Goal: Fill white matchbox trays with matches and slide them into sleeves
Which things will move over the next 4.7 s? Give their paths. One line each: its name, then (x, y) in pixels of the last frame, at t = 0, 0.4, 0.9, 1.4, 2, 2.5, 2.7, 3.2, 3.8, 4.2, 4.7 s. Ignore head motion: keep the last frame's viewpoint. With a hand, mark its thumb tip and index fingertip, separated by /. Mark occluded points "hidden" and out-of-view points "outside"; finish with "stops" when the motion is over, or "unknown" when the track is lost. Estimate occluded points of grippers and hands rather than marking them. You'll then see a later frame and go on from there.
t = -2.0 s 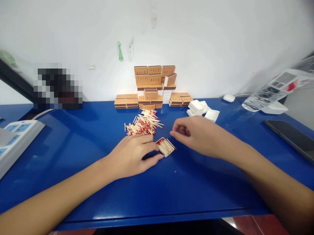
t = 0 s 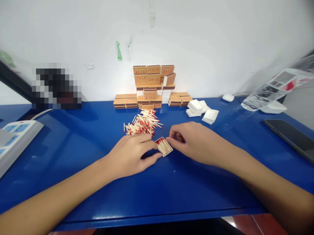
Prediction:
white matchbox tray: (164, 147) (161, 146) (163, 148) (163, 149) (163, 149) (163, 148) (163, 148) (163, 149) (165, 153) (163, 149) (163, 149)
red-tipped match: hidden hidden (159, 124) (165, 127) (166, 127) (168, 130) (168, 130) (164, 146) hidden hidden hidden
red-tipped match: hidden hidden hidden (162, 129) (162, 130) (161, 140) (161, 140) (161, 140) (162, 140) (162, 146) hidden
left hand: (159, 153)/(158, 151) (161, 156)/(154, 144) (159, 155)/(156, 147) (159, 156)/(157, 147) (159, 156)/(157, 146) (159, 155)/(157, 146) (159, 155)/(157, 145) (159, 156)/(155, 146) (161, 160)/(158, 149) (158, 157)/(155, 148) (159, 156)/(156, 147)
right hand: (169, 139)/(176, 145) (167, 134)/(172, 140) (162, 126)/(162, 126) (172, 128)/(172, 130) (170, 127)/(172, 129) (171, 129)/(173, 131) (173, 131)/(175, 132) (164, 145)/(167, 147) (165, 140)/(168, 141) (166, 143)/(169, 146) (168, 145)/(171, 148)

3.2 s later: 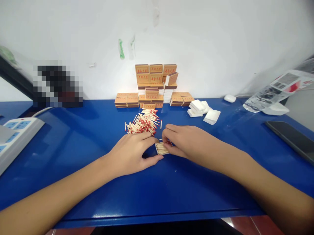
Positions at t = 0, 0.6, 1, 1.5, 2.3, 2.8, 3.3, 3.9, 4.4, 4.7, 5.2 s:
white matchbox tray: (164, 148) (166, 153) (164, 149) (164, 149) (165, 148) (164, 147) (164, 146) (164, 146) (164, 146) (169, 138) (175, 122)
orange matchbox sleeve: (177, 98) (177, 98) (177, 98) (177, 98) (177, 98) (177, 98) (177, 97) (167, 127) (157, 122) stops
left hand: (160, 155)/(157, 145) (162, 160)/(160, 149) (160, 156)/(156, 147) (160, 156)/(157, 146) (160, 156)/(159, 146) (161, 153)/(159, 144) (162, 156)/(158, 137) (160, 142)/(154, 116) (153, 132)/(150, 118) (151, 130)/(149, 116) (153, 132)/(153, 117)
right hand: (166, 145)/(169, 147) (166, 140)/(169, 140) (168, 143)/(171, 146) (170, 145)/(172, 148) (180, 120)/(180, 123) (194, 103)/(200, 102) (174, 105)/(175, 98) (169, 134)/(169, 121) (171, 160)/(168, 136) (175, 145)/(173, 137) (181, 130)/(175, 119)

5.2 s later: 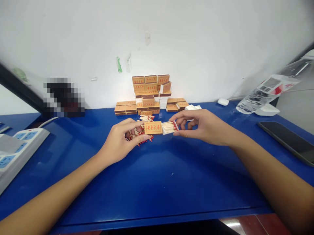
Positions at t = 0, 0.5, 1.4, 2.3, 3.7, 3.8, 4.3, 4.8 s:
white matchbox tray: (170, 127) (171, 127) (170, 128) (154, 124) hidden hidden hidden hidden
orange matchbox sleeve: (154, 128) (154, 128) (154, 130) (153, 124) (129, 99) stops
white matchbox tray: hidden hidden hidden hidden (205, 108) (205, 108) (200, 111) (157, 150)
left hand: (150, 137)/(150, 123) (151, 139)/(150, 123) (149, 139)/(151, 124) (149, 135)/(148, 124) (134, 101)/(127, 104) (134, 102)/(126, 107) (124, 107)/(121, 104) (154, 158)/(150, 144)
right hand: (174, 135)/(170, 124) (177, 134)/(173, 124) (175, 134)/(172, 124) (162, 135)/(159, 116) (171, 128)/(167, 128) (174, 125)/(171, 126) (192, 110)/(193, 113) (165, 156)/(163, 152)

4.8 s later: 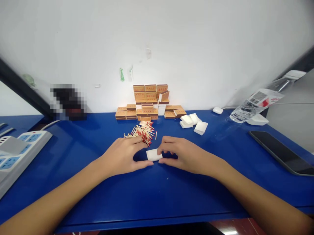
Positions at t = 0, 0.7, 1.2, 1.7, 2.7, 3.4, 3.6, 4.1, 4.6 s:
white matchbox tray: (155, 155) (160, 167) (159, 170) (158, 163) (160, 158) stops
small bunch of matches: hidden hidden (138, 131) (150, 128) (160, 158) stops
left hand: (152, 162)/(148, 148) (156, 175)/(151, 165) (157, 177)/(152, 166) (155, 167)/(153, 159) (152, 159)/(153, 156) (155, 159)/(155, 159) (151, 160)/(151, 160) (155, 161)/(156, 162) (154, 163)/(155, 163)
right hand: (162, 160)/(160, 157) (155, 129)/(159, 134) (139, 132)/(140, 126) (153, 130)/(159, 131) (170, 166)/(174, 159) (170, 154)/(171, 157) (170, 154)/(170, 157) (165, 156)/(167, 159) (165, 153)/(169, 157)

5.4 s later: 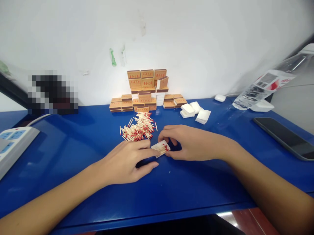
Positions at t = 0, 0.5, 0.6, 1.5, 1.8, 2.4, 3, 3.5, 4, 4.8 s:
white matchbox tray: (161, 149) (158, 152) (157, 152) (158, 152) (158, 152) (161, 161) (162, 163) (162, 162) (161, 162) (158, 152)
red-tipped match: (156, 127) (156, 127) (156, 127) (163, 133) (157, 140) hidden hidden hidden hidden hidden
small bunch of matches: (161, 149) (158, 154) (157, 153) (158, 154) (158, 154) (161, 163) (162, 166) (161, 165) (161, 164) (158, 154)
small bunch of matches: hidden hidden hidden hidden hidden hidden (139, 117) (142, 117) (147, 119) (152, 139)
left hand: (155, 163)/(162, 156) (154, 159)/(156, 153) (154, 157)/(156, 152) (153, 158)/(151, 148) (153, 160)/(149, 148) (156, 169)/(151, 159) (157, 172)/(150, 162) (156, 170)/(150, 161) (156, 170)/(149, 161) (154, 159)/(150, 150)
right hand: (169, 153)/(164, 149) (163, 166)/(167, 150) (160, 156)/(165, 146) (165, 130)/(166, 132) (162, 140)/(163, 141) (159, 125)/(158, 128) (143, 117)/(142, 117) (148, 118)/(149, 119) (149, 121)/(157, 121) (156, 142)/(162, 143)

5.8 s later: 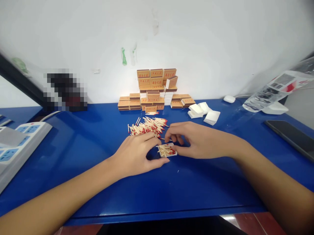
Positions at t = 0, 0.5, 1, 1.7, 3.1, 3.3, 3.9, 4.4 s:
left hand: (167, 159)/(161, 146) (159, 151)/(162, 147) (160, 147)/(163, 148) (159, 148)/(160, 148) (163, 150)/(164, 149) (163, 151)/(164, 150) stops
right hand: (175, 149)/(170, 146) (173, 147)/(172, 148) (173, 145)/(170, 146) (169, 153)/(171, 153) (170, 145)/(173, 148) (169, 143)/(171, 146) stops

